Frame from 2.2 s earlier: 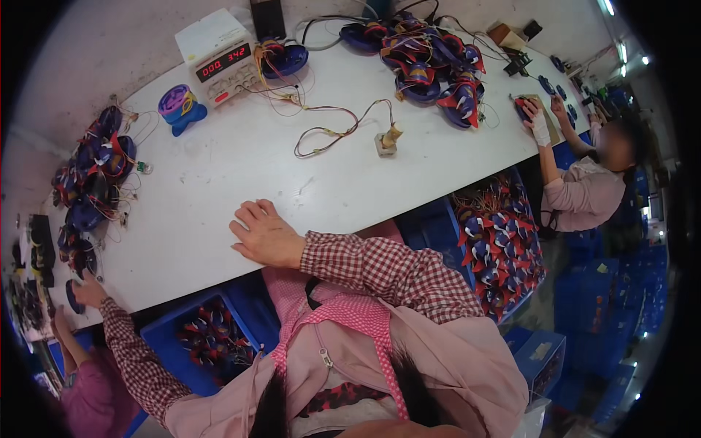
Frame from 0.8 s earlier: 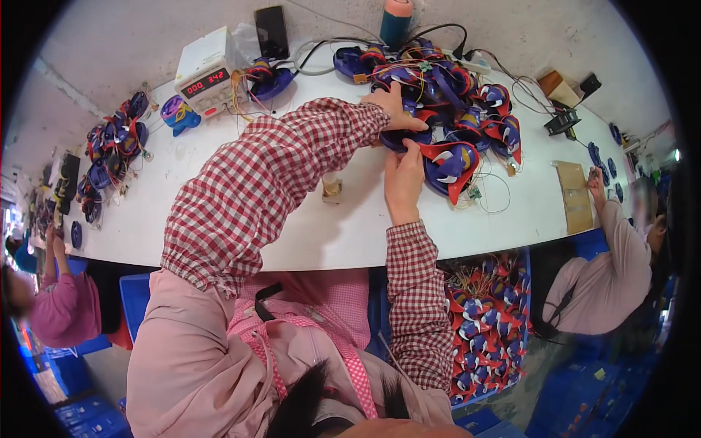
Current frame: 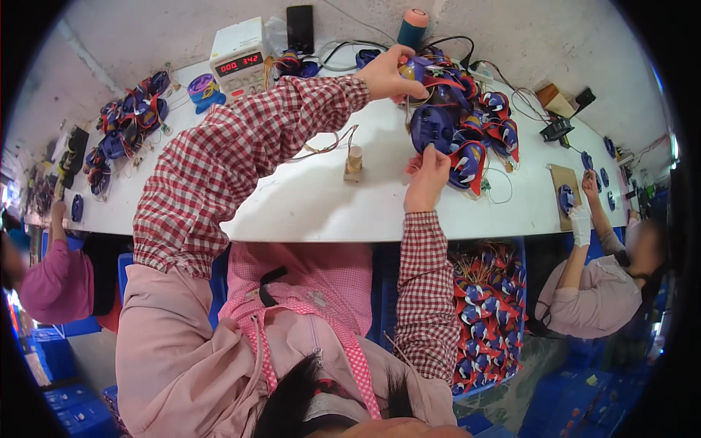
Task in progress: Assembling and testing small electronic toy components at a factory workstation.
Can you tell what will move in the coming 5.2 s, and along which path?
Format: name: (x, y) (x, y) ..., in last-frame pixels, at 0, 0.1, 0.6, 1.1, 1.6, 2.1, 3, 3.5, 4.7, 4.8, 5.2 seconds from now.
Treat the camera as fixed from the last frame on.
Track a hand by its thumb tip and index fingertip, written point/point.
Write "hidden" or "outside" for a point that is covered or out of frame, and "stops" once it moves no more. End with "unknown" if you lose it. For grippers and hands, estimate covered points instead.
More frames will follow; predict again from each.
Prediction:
purple horned toy head with red collar: (418, 72) (422, 51) (404, 0) (404, 36) hidden hidden (181, 182) (208, 185) (196, 178) stops
round blue toy base: (432, 129) (439, 128) (456, 150) (433, 158) (446, 165) (451, 142) (341, 183) (294, 212) (297, 204) stops
taped battery test plug: (354, 164) (354, 164) (354, 164) (354, 164) (354, 164) (354, 164) (354, 164) (354, 164) (282, 192) (279, 193) (275, 199)
small circuit board with wires: hidden hidden hidden hidden hidden hidden (213, 205) hidden (192, 210) stops
left hand: (423, 98)/(411, 62) (433, 79)/(413, 36) (431, 14)/outside (409, 46)/(389, 3) outside unknown
right hand: (429, 146)/(426, 150) (444, 143)/(437, 145) (473, 159)/(467, 161) (448, 168)/(446, 176) (457, 180)/(457, 185) (453, 167)/(458, 167) (358, 196)/(360, 196) (314, 221)/(318, 221) (300, 192)/(305, 186) (298, 195)/(303, 189) (292, 207)/(295, 198)

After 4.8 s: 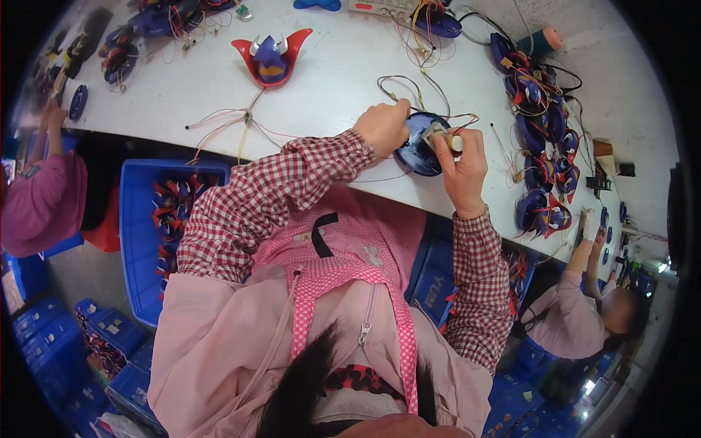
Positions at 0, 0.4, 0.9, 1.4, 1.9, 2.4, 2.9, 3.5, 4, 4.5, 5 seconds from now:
round blue toy base: (423, 143) (427, 142) (420, 143) (457, 129) stops
taped battery test plug: (441, 138) (433, 145) (430, 137) (465, 129) stops
small circuit board with wires: (248, 116) (248, 116) (248, 116) (248, 116) (277, 115) (288, 108) (289, 108) (292, 107) (288, 102) stops
left hand: (405, 126)/(399, 115) (409, 132)/(402, 118) (399, 130)/(397, 115) (247, 123)/(248, 103) (283, 121)/(282, 112) (261, 143)/(250, 125) (269, 178)/(267, 170) (293, 178)/(297, 163) (321, 168)/(326, 158) (317, 170)/(323, 162) (311, 173)/(316, 165)
right hand: (440, 137)/(453, 133) (424, 148)/(437, 141) (430, 131)/(437, 130) (394, 191)/(398, 176) (264, 183)/(267, 162) (287, 188)/(290, 194) (310, 189)/(316, 186) (367, 133)/(368, 122) (341, 172)/(336, 162) (328, 177)/(325, 170) (323, 179)/(322, 171)

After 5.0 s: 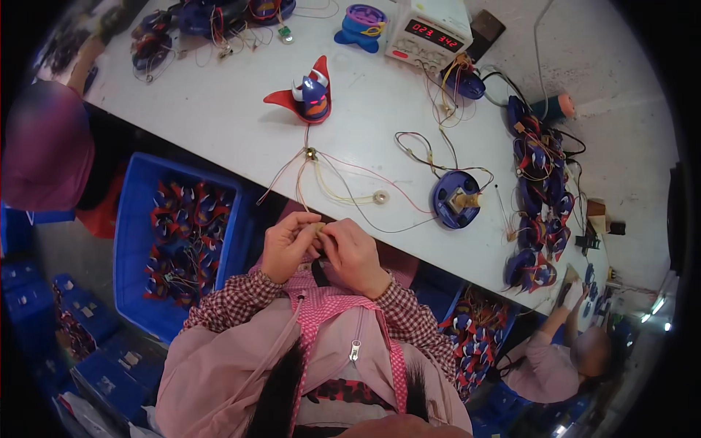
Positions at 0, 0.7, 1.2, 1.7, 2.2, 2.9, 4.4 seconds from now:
purple horned toy head with red collar: (310, 99) (310, 99) (310, 99) (310, 99) (310, 99) (310, 99) (457, 173)
taped battery test plug: (463, 200) (463, 200) (463, 200) (463, 200) (470, 194) (492, 178) (497, 177)
left hand: (313, 227)/(319, 220) (316, 226)/(322, 219) (313, 226)/(319, 220) (347, 235)/(342, 210) (445, 219)/(458, 168) (392, 224)/(393, 197) (445, 196)/(437, 182)
right hand: (326, 236)/(327, 229) (329, 238)/(330, 230) (326, 239)/(328, 232) (457, 229)/(479, 220) (454, 190)/(468, 183) (497, 166)/(503, 170) (463, 183)/(473, 180)

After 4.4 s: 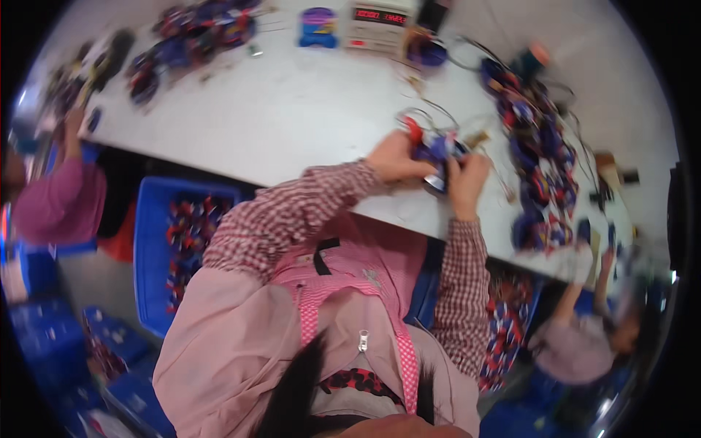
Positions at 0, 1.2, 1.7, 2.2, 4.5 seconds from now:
purple horned toy head with red collar: (435, 146) (180, 202) hidden hidden hidden
left hand: (430, 172)/(423, 162) (198, 213)/(192, 202) (180, 212)/(173, 222) (335, 180)/(336, 174) (619, 116)/(605, 119)
right hand: (455, 161)/(465, 156) (321, 250)/(325, 241) (462, 217)/(467, 211) (515, 221)/(513, 218) unknown

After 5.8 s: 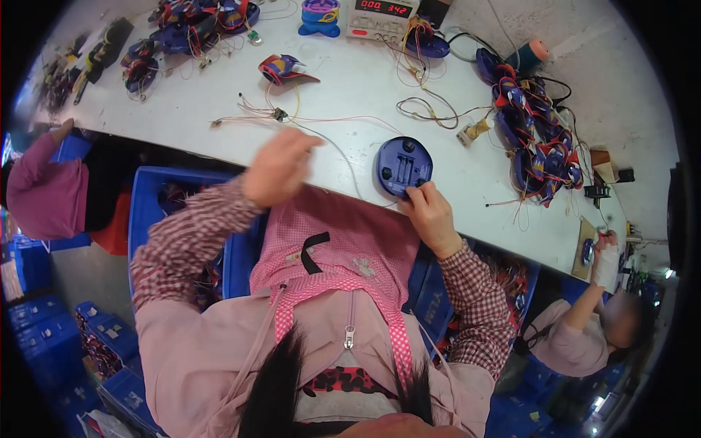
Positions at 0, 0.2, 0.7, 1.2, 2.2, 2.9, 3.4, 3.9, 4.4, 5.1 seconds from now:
taped battery test plug: (473, 132) (473, 132) (448, 147) (393, 167) (392, 182) (400, 176) stops
purple horned toy head with red collar: (283, 70) (283, 70) (283, 70) (283, 70) (283, 70) (272, 66) (263, 63) (243, 91) stops
round blue toy base: (404, 166) (391, 166) (391, 171) (389, 172) stops
small circuit board with wires: (278, 114) (278, 114) (278, 114) (278, 114) (278, 114) (278, 114) (278, 114) (278, 114) (266, 134) (278, 136)
left hand: (302, 156)/(317, 134) (369, 156)/(365, 138) (372, 155)/(368, 144) (370, 158)/(371, 148) (370, 160)/(371, 151) (302, 68)/(279, 40) (279, 79)/(252, 62) (225, 105)/(217, 94) (201, 143)/(203, 127) (232, 181)/(240, 172)
right hand: (410, 200)/(411, 188) (435, 180)/(453, 162) (464, 139)/(462, 137) (399, 184)/(405, 169) (391, 192)/(395, 180) (394, 183)/(403, 172) (333, 230)/(336, 222) (288, 196)/(292, 180) (265, 137)/(274, 129) (276, 140)/(284, 135)

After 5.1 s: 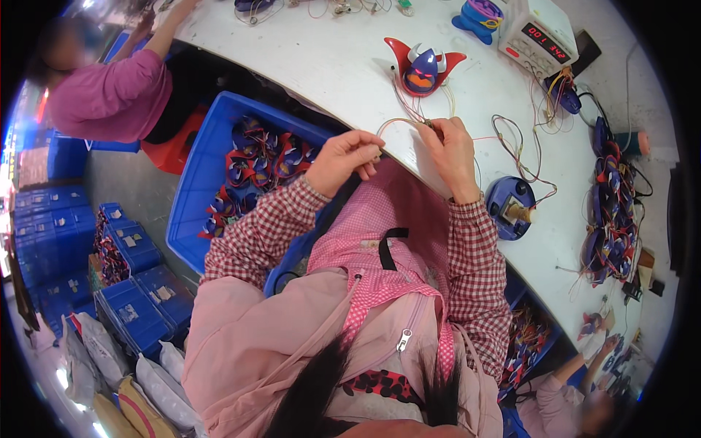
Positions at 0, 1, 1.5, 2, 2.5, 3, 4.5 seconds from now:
small circuit board with wires: (426, 124) (431, 124) (434, 127) (431, 128) (433, 129) (440, 127) (458, 125)
left hand: (373, 148)/(381, 141) (383, 183)/(390, 178) (389, 187)/(395, 182) (389, 183)/(397, 179) (396, 186)/(407, 178) (408, 179)/(419, 173) (433, 162)/(441, 139)
right hand: (425, 128)/(431, 125) (454, 196)/(463, 182) (444, 81)/(447, 72) (463, 123)/(467, 119) (449, 180)/(450, 174) (425, 193)/(427, 183) (440, 190)/(448, 181)

